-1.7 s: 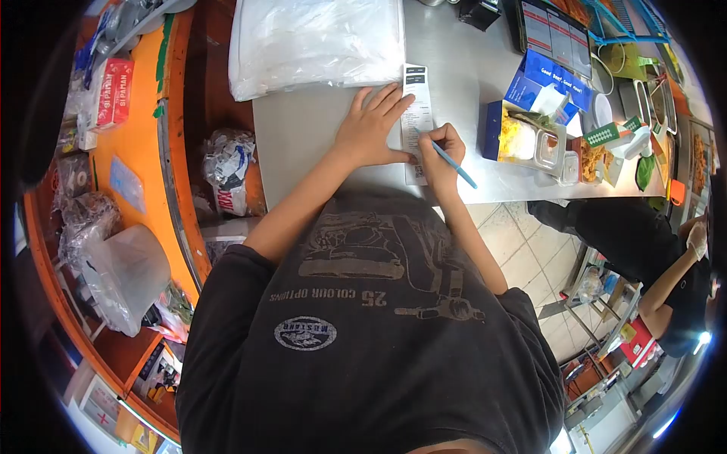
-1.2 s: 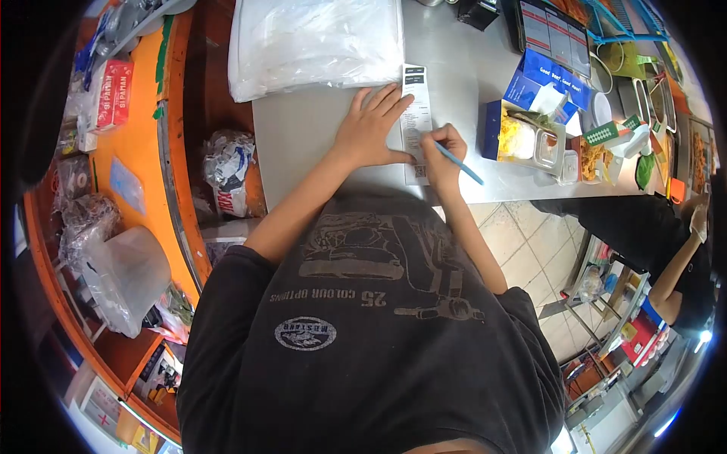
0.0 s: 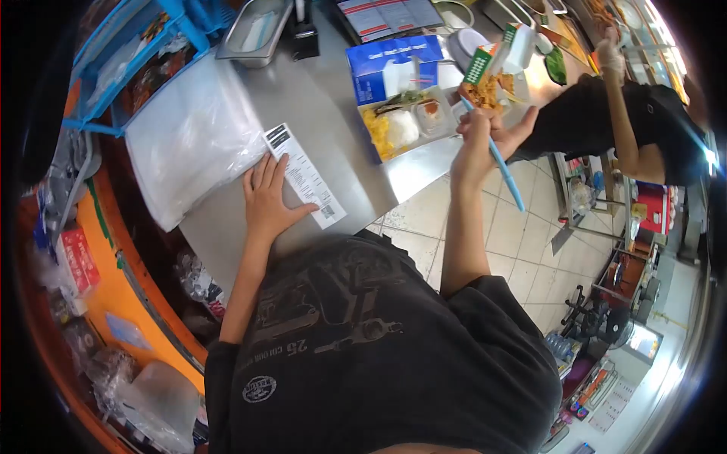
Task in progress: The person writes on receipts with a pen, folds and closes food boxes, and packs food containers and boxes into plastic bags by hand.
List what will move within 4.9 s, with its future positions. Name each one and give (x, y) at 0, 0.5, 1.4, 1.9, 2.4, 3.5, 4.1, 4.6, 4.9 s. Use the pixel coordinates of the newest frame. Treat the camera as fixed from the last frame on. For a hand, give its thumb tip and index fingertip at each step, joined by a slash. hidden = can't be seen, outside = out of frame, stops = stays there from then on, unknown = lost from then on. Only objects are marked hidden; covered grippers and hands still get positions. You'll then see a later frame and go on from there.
light blue pen: (496, 155) (362, 188) (446, 175) (360, 196) (403, 205) (286, 98) (292, 113) stops
white paper receipt: (304, 176) (305, 173) (305, 175) (303, 171) (305, 173) (294, 113) stops
blue illustrated meal box: (404, 113) (404, 113) (404, 113) (404, 113) (404, 113) (404, 113) (404, 112) (380, 130) (377, 144)
left hand: (315, 206)/(287, 155) (315, 208)/(281, 158) (315, 207)/(284, 156) (314, 208)/(280, 161) (314, 207)/(281, 161) (325, 138)/(320, 106) (392, 72)/(344, 46) (332, 110)/(316, 70) (320, 127)/(328, 78)
right hand: (475, 113)/(531, 106) (320, 180)/(322, 178) (427, 136)/(473, 121) (325, 192)/(329, 191) (375, 160)/(393, 143) (433, 180)/(443, 177) (422, 72)/(435, 62) (437, 96)/(430, 77) (445, 121)/(436, 94)

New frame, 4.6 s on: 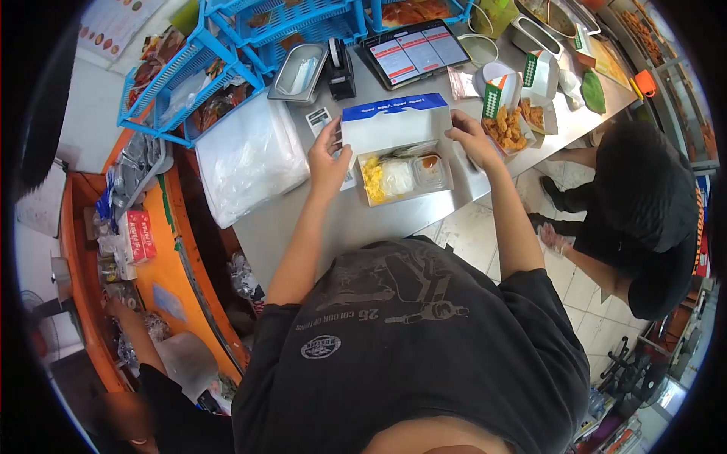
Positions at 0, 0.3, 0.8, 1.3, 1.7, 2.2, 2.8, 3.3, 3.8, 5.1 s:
blue illustrated meal box: (401, 165) (397, 177) (398, 188) (398, 188) (430, 197) (396, 189) (263, 201) (245, 210) (235, 195) (300, 225)
small clear sauce container: (484, 154) (484, 154) (484, 154) (484, 154) (484, 154) (484, 154) (484, 154) (484, 154) (484, 154) (472, 142)
left hand: (350, 147)/(337, 114) (339, 161)/(343, 122) (345, 204)/(355, 195) (379, 199)/(366, 170) (402, 215)/(389, 175) (365, 214)/(335, 168) (249, 237)/(218, 223) (231, 247)/(209, 238) (218, 232)/(205, 217) (269, 252)/(277, 230)
right hand: (446, 133)/(444, 115) (455, 157)/(446, 131) (439, 204)/(438, 181) (433, 202)/(442, 185) (454, 213)/(460, 213) (436, 200)/(422, 199) (340, 68)/(343, 76) (342, 87)/(349, 90) (271, 202)/(276, 212) (459, 149)/(454, 123)

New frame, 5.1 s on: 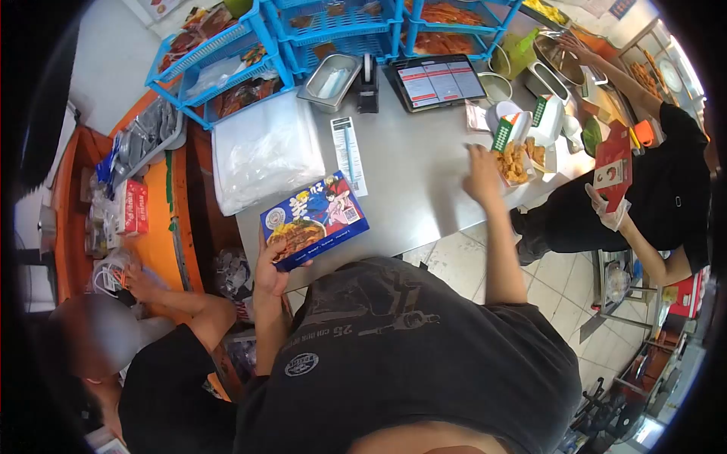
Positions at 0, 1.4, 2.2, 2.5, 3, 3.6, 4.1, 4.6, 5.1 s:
small clear sauce container: (482, 168) (383, 163) (377, 164) (378, 165) (377, 139) stops
white snack box with orange lettering: (512, 159) (432, 176) (435, 173) (435, 173) (435, 173) (419, 191) (418, 198) (430, 200) (427, 199)
left hand: (280, 240)/(290, 221) (351, 195)/(346, 173) (319, 193)/(315, 177) (316, 194)/(314, 178) (346, 193)/(342, 175) (392, 187)/(402, 177) (394, 214)/(404, 194) (437, 226)/(460, 186) (455, 231)/(458, 200)
right hand: (469, 174)/(468, 150) (457, 178)/(462, 173) (358, 170)/(364, 159) (359, 170)/(363, 162) (464, 124)/(495, 103) (449, 207)/(446, 190) (445, 219)/(440, 203) (444, 232)/(460, 196) (447, 225)/(467, 199)

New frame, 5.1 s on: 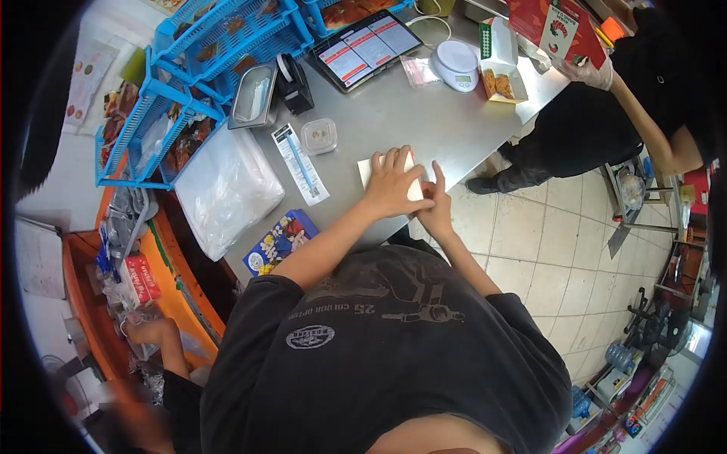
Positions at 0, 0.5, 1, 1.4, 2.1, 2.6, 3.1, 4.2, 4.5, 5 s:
white snack box with orange lettering: (392, 177) (387, 180) (348, 169) (232, 233) (202, 233) (226, 231) (264, 261) (285, 265) stops
white snack box with orange lettering: (501, 75) (501, 75) (501, 75) (501, 75) (501, 75) (501, 75) (501, 75) (226, 271) (253, 278) (252, 280)
left hand: (428, 206)/(421, 170) (375, 185)/(354, 160) (337, 208)/(316, 168) (247, 265)/(223, 253) (199, 254)/(187, 252) (213, 262)/(203, 244) (260, 283)/(245, 257) (196, 277)/(174, 271) (266, 301)/(249, 303) (278, 308)/(249, 300)
right hand: (420, 200)/(432, 166) (407, 169)/(404, 165) (361, 147)/(362, 142) (296, 83)/(302, 86) (238, 164)/(245, 172) (253, 245)/(266, 231) (523, 86)/(527, 86) (214, 250)/(212, 232) (272, 265)/(251, 271) (269, 263)/(248, 272)

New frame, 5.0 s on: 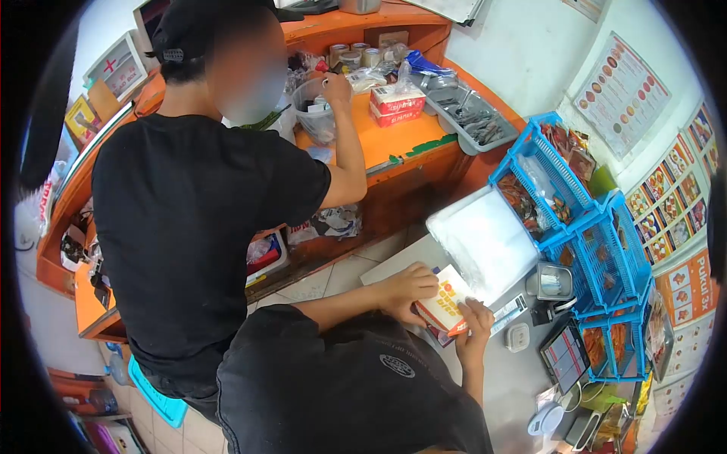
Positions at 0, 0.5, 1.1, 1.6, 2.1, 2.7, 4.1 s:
white snack box with orange lettering: (448, 301) (465, 306) (460, 305) (477, 303) (482, 307) (475, 311) (473, 301)
left hand: (419, 322)/(434, 298) (455, 336)/(487, 304) (464, 338)/(484, 306) (466, 323)/(489, 291) (462, 330)/(492, 291) (467, 335)/(491, 310) (455, 331)/(468, 291)
right hand: (465, 324)/(462, 305) (454, 332)/(476, 321) (470, 336)/(471, 326) (467, 333)/(477, 317) (472, 325)/(488, 308) (475, 332)/(476, 317) (483, 318)/(493, 307)

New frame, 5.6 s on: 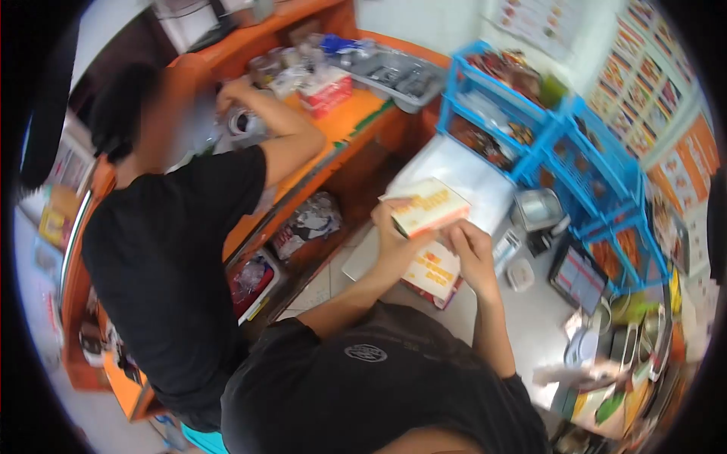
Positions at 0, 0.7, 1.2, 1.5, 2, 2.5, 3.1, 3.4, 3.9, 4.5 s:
blue illustrated meal box: (432, 292) (432, 292) (426, 284) (466, 299) (502, 317) stops
white snack box with orange lettering: (432, 270) (432, 270) (460, 300) (475, 315) (520, 322) stops
white snack box with orange lettering: (428, 208) (427, 228) (434, 266) (495, 309) (541, 325) stops
clear plastic bag: hidden hidden hidden hidden hidden (454, 194) (448, 195) (453, 200) (483, 194) (441, 248)
left hand: (427, 233)/(406, 205) (415, 255)/(419, 219) (408, 251)/(403, 233) (472, 305)/(467, 269) (471, 214)/(472, 187) (432, 223)/(440, 203) (426, 227)/(437, 206) (426, 228)/(437, 206) (415, 172)/(406, 136) (424, 215)/(425, 220)
right hand: (452, 230)/(443, 236) (461, 264)/(457, 260) (466, 278)/(468, 272) (512, 318)/(524, 304) (552, 333)/(586, 324) (446, 199)/(456, 203) (440, 196)/(449, 189) (452, 187)/(452, 187) (509, 184)/(505, 203) (439, 327)/(453, 269)

